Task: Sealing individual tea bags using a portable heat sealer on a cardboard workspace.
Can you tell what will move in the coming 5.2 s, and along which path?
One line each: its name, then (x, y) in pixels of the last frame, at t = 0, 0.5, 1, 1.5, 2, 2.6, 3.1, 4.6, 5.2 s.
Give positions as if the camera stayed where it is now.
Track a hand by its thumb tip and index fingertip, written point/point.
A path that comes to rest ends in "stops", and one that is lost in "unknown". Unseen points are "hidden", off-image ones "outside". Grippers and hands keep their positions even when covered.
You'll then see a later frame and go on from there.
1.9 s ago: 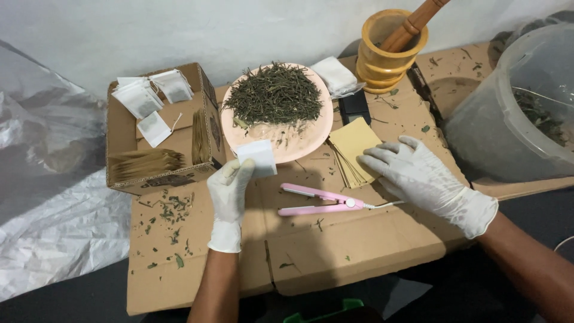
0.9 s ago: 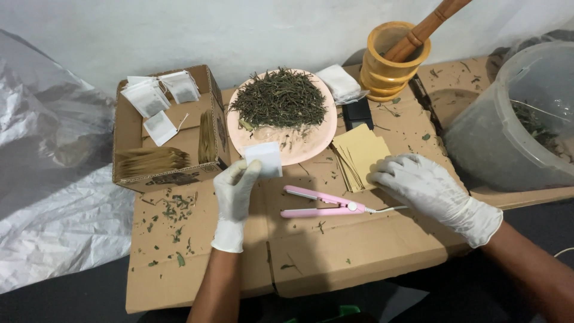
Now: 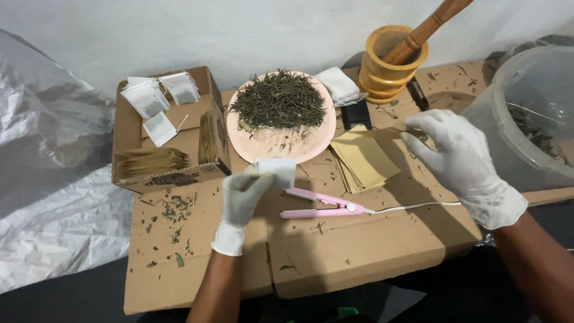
white tea bag: (276, 173) (294, 187) (300, 189) (294, 188) (296, 186) (303, 171) (348, 159) hidden (345, 190)
brown paper pouch: (401, 134) (311, 175) (306, 186) (300, 193) (295, 197) (284, 178) (282, 191) (312, 171) (316, 185)
left hand: (270, 180)/(270, 171) (289, 195)/(287, 189) (290, 196)/(287, 192) (287, 194)/(292, 182) (289, 193)/(288, 189) (276, 181)/(278, 176) (248, 176)/(265, 184) (327, 169)/(309, 169) (322, 167)/(311, 170)
right hand: (407, 138)/(410, 126) (321, 171)/(318, 159) (301, 164)/(285, 128) (293, 188)/(270, 160) (291, 185)/(284, 181) (310, 162)/(300, 146) (352, 150)/(344, 142) (323, 185)/(324, 178) (329, 177)/(330, 182)

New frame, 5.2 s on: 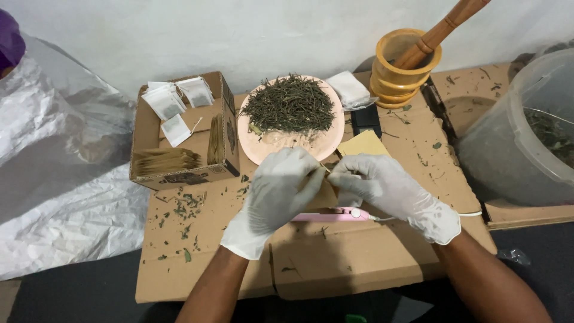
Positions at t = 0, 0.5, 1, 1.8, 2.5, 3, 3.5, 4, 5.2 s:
white tea bag: (350, 196) hidden hidden hidden hidden hidden hidden hidden (327, 182)
brown paper pouch: (321, 190) (330, 193) (328, 206) (328, 217) (321, 202) (308, 195) (311, 201) (312, 202) (298, 201)
left hand: (326, 172)/(315, 175) (336, 174)/(322, 177) (335, 190)/(320, 191) (338, 240)/(344, 176) (330, 229)/(332, 170) (332, 222)/(315, 159) (326, 232)/(313, 169) (325, 229)/(308, 179) (324, 219)/(288, 178)
right hand: (334, 183)/(336, 188) (339, 196)/(333, 190) (332, 206)/(338, 198) (330, 220)/(350, 232) (332, 214)/(335, 217) (301, 206)/(321, 203) (325, 205)/(322, 207) (308, 211)/(299, 212) (328, 180)/(321, 160)

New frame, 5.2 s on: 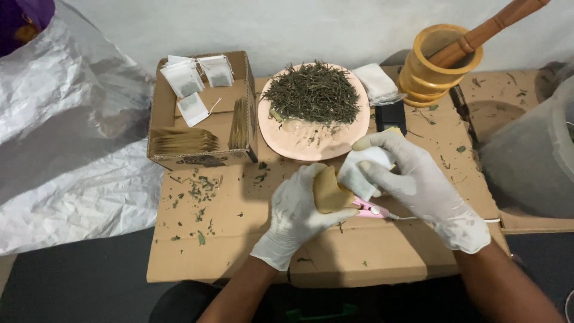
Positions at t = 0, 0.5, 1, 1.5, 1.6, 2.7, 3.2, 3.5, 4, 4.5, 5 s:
white tea bag: (364, 173) (348, 169) (342, 163) (340, 164) (340, 165) hidden hidden hidden hidden hidden hidden
brown paper pouch: (331, 190) (329, 189) (325, 186) (318, 180) (317, 180) (322, 177) (324, 176) (328, 164) (330, 165) (333, 173) (332, 177)
left hand: (356, 211)/(322, 166) (354, 212)/(325, 168) (352, 208)/(316, 161) (342, 194)/(309, 154) (340, 190)/(309, 152) (330, 180)/(321, 149) (332, 180)/(325, 154) (334, 184)/(295, 138) (319, 173)/(319, 178) (331, 183)/(330, 178) (332, 183)/(330, 173)
right hand: (366, 171)/(359, 150) (344, 162)/(340, 142) (338, 168)/(336, 142) (338, 165)/(339, 128) (338, 165)/(339, 138) (327, 193)/(323, 193) (322, 192)/(332, 197) (353, 171)/(341, 162) (357, 171)/(346, 168) (367, 184)/(351, 180) (354, 196)/(333, 185)

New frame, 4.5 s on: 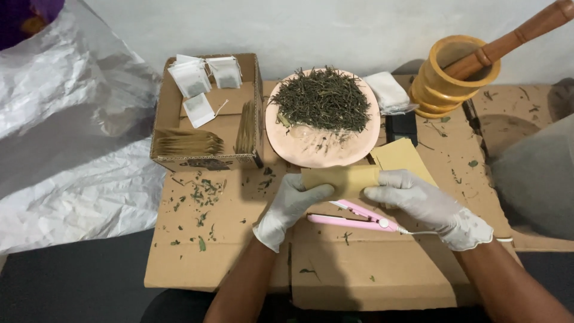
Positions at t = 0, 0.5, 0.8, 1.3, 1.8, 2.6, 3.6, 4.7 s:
brown paper pouch: (340, 180) (339, 184) (338, 182) (329, 174) (329, 173) (331, 166) (334, 171) (340, 185)
left hand: (338, 190)/(338, 185) (339, 191)/(338, 181) (336, 186)/(341, 180) (328, 183)/(328, 179) (325, 177)/(326, 178) (328, 181)/(323, 170) (340, 188)/(332, 170) (352, 193)/(346, 191)
right hand: (374, 192)/(358, 188) (361, 205)/(340, 192) (357, 198)/(341, 191) (362, 191)/(349, 184) (360, 186)/(352, 183) (357, 181)/(367, 161) (351, 189)/(365, 194) (345, 202)/(373, 213)

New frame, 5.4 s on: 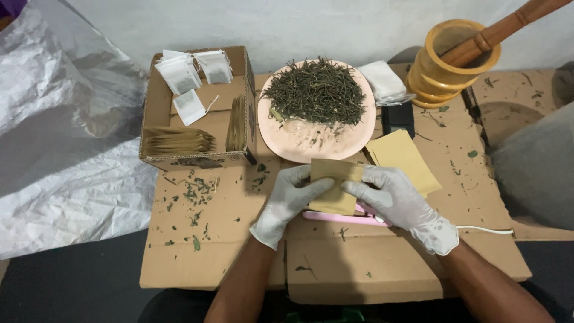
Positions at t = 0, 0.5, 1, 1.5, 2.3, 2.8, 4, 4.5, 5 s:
brown paper pouch: (335, 187) (334, 195) (333, 197) (334, 202) (341, 180) (306, 159) (327, 176) (331, 182) (334, 181)
pink heat sealer: (348, 216) (348, 216) (348, 216) (348, 216) (348, 216) (339, 211) (379, 176) (361, 173) (365, 174)
left hand: (336, 185)/(335, 175) (334, 181)/(332, 173) (324, 177)/(323, 174) (330, 182)/(330, 173) (332, 180)/(330, 178) (298, 156)/(299, 156) (314, 175)/(317, 163) (323, 175)/(325, 170) (325, 177)/(328, 172)
right hand: (341, 194)/(364, 211) (338, 183)/(359, 202) (342, 186)/(354, 203) (350, 178)/(346, 183) (366, 165)/(363, 158) (355, 231)/(358, 188) (379, 198)/(381, 154) (361, 189)/(361, 162) (361, 185)/(360, 163)

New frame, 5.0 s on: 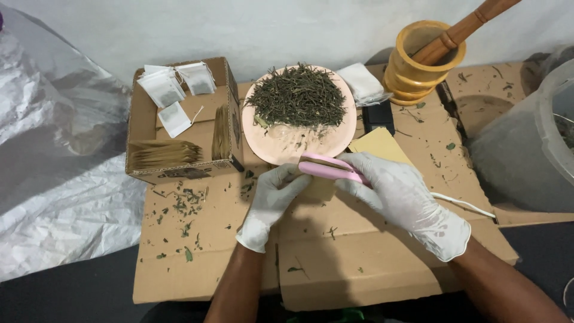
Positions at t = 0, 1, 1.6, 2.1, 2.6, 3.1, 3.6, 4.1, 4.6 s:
brown paper pouch: (317, 182) (313, 185) (311, 186) (313, 182) (314, 181) (309, 179) (313, 174) (308, 170) (312, 174)
pink heat sealer: (334, 170) (326, 172) (324, 173) (322, 171) (325, 174) (325, 172) (329, 167) (327, 159) (332, 158)
left hand: (309, 179)/(312, 174) (308, 183)/(309, 177) (309, 178)/(310, 176) (309, 176)/(306, 180) (311, 175)/(306, 177) (311, 179)/(311, 173) (305, 176)/(308, 165) (298, 173)/(302, 167) (303, 174)/(306, 168)
right hand: (343, 183)/(341, 162) (337, 183)/(329, 163) (335, 183)/(327, 163) (328, 182)/(330, 161) (330, 182)/(333, 158) (331, 179)/(334, 156) (331, 173)/(336, 152) (329, 168)/(329, 145) (336, 171)/(331, 149)

